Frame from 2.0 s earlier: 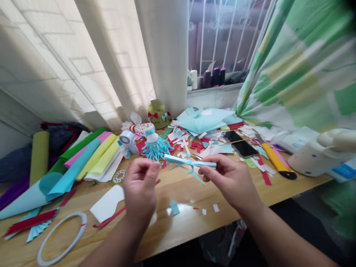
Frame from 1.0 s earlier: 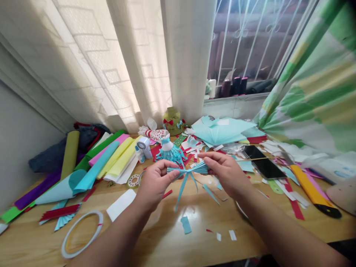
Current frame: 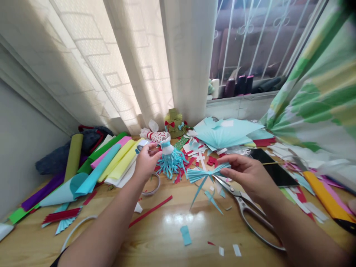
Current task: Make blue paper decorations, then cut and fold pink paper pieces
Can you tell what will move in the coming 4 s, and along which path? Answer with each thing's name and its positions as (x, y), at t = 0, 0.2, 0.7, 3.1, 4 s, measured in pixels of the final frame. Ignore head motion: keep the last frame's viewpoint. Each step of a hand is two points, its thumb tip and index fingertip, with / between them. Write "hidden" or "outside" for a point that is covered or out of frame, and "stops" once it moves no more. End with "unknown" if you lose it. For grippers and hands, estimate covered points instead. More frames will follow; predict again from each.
small pleated blue paper bow: (209, 174) (211, 173) (222, 147) (191, 177) (185, 159)
fringed blue paper dress: (170, 158) (172, 159) (192, 177) (178, 222) (183, 187)
left hand: (164, 151)/(158, 145) (171, 149)/(165, 144) (187, 152)/(186, 148) (195, 170)/(195, 166) (184, 167)/(178, 161)
right hand: (219, 170)/(219, 162) (222, 170)/(221, 161) (238, 145)/(237, 130) (198, 174)/(194, 175) (192, 165)/(187, 155)

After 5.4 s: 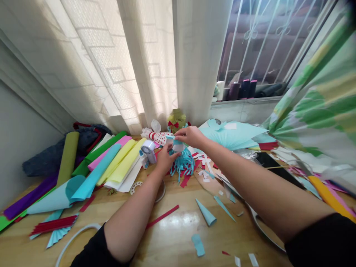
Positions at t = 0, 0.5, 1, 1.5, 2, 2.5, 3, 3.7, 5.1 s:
small pleated blue paper bow: (175, 141) (178, 138) (176, 136) (181, 135) (182, 135) (181, 135) (180, 136) (177, 135) (176, 137)
fringed blue paper dress: (182, 159) (180, 159) (177, 156) (176, 156) (176, 156) (175, 156) (175, 156) (176, 156) (180, 155)
left hand: (181, 154)/(175, 145) (179, 143)/(178, 142) (173, 140)/(172, 138) (180, 136)/(178, 131) (179, 138)/(178, 135) (178, 140)/(177, 137) (178, 140)/(177, 137) (177, 139)/(177, 136) (175, 190)/(174, 194)
right hand: (176, 138)/(175, 137) (214, 135)/(211, 132) (269, 168)/(262, 163) (281, 172)/(271, 166) (280, 176)/(271, 169) (279, 177)/(269, 169) (277, 177)/(268, 171) (278, 179)/(267, 172) (219, 149)/(219, 144)

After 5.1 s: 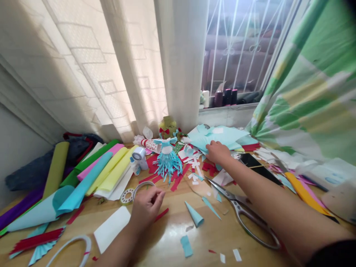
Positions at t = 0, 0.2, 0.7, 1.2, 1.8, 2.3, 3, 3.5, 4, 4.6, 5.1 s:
large pleated blue paper fan: (214, 137) (212, 137) (219, 137) (234, 140) (204, 183) (210, 198) (201, 193) (213, 213) (234, 220) (235, 226) (220, 229)
left hand: (163, 193)/(163, 198) (161, 195)/(162, 201) (163, 200)/(163, 206) (189, 210)/(189, 201) (210, 209)/(211, 201) (223, 241)/(222, 246) (213, 217)/(216, 237) unknown
right hand: (206, 152)/(207, 147) (209, 155)/(209, 150) (213, 150)/(213, 145) (244, 161)/(241, 160) (221, 212)/(223, 212) (215, 207)/(214, 209) (220, 197)/(227, 217) (203, 248)/(209, 222) (206, 230)/(215, 226) (231, 222)/(235, 219) (225, 226)/(220, 223)

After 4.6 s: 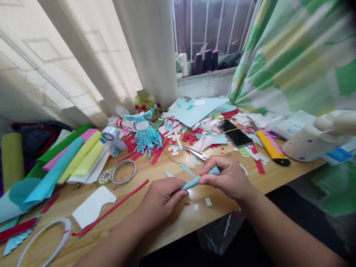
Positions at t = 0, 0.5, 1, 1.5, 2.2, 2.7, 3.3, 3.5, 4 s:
large pleated blue paper fan: (197, 180) (187, 186) (174, 157) (164, 154) (185, 170) (194, 181) (193, 177) (168, 160) (157, 152)
large silver scissors: (207, 159) (207, 159) (213, 164) (236, 169) (222, 245) (220, 242) (220, 235) (236, 222) (217, 159)
left hand: (187, 191)/(188, 195) (182, 190)/(183, 188) (171, 170)/(169, 178) (162, 165)/(163, 170) (180, 180)/(183, 189) (188, 189)/(188, 199) (186, 185)/(187, 192) (168, 168)/(174, 174) (159, 162)/(171, 164)
right hand: (196, 178)/(202, 176) (194, 183)/(191, 182) (223, 170)/(220, 163) (240, 187)/(234, 168) outside/(210, 231) outside/(208, 225) outside/(208, 222) (237, 252)/(227, 206) (218, 166)/(221, 152)

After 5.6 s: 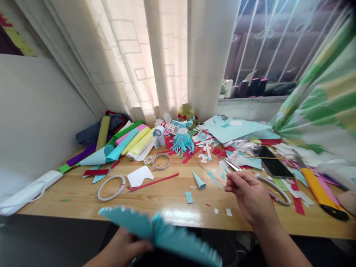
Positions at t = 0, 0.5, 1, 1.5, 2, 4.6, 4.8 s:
flat light blue paper sheet: (235, 130) (235, 130) (235, 130) (235, 130) (229, 127) (240, 165) (238, 165)
right hand: (232, 174)/(229, 177) (228, 178)/(226, 180) (218, 183)/(217, 187) (239, 155)/(237, 155) (236, 131)/(234, 133) (283, 202)/(290, 183) (294, 186)/(293, 176)

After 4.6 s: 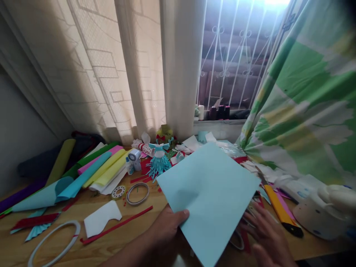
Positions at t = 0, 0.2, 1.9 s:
flat light blue paper sheet: (209, 197) (208, 195) (218, 194)
left hand: (192, 211)/(191, 206) (185, 211)/(187, 204) (183, 204)/(183, 212)
right hand: (248, 235)/(251, 212) (256, 213)/(256, 200) (253, 193)/(253, 186)

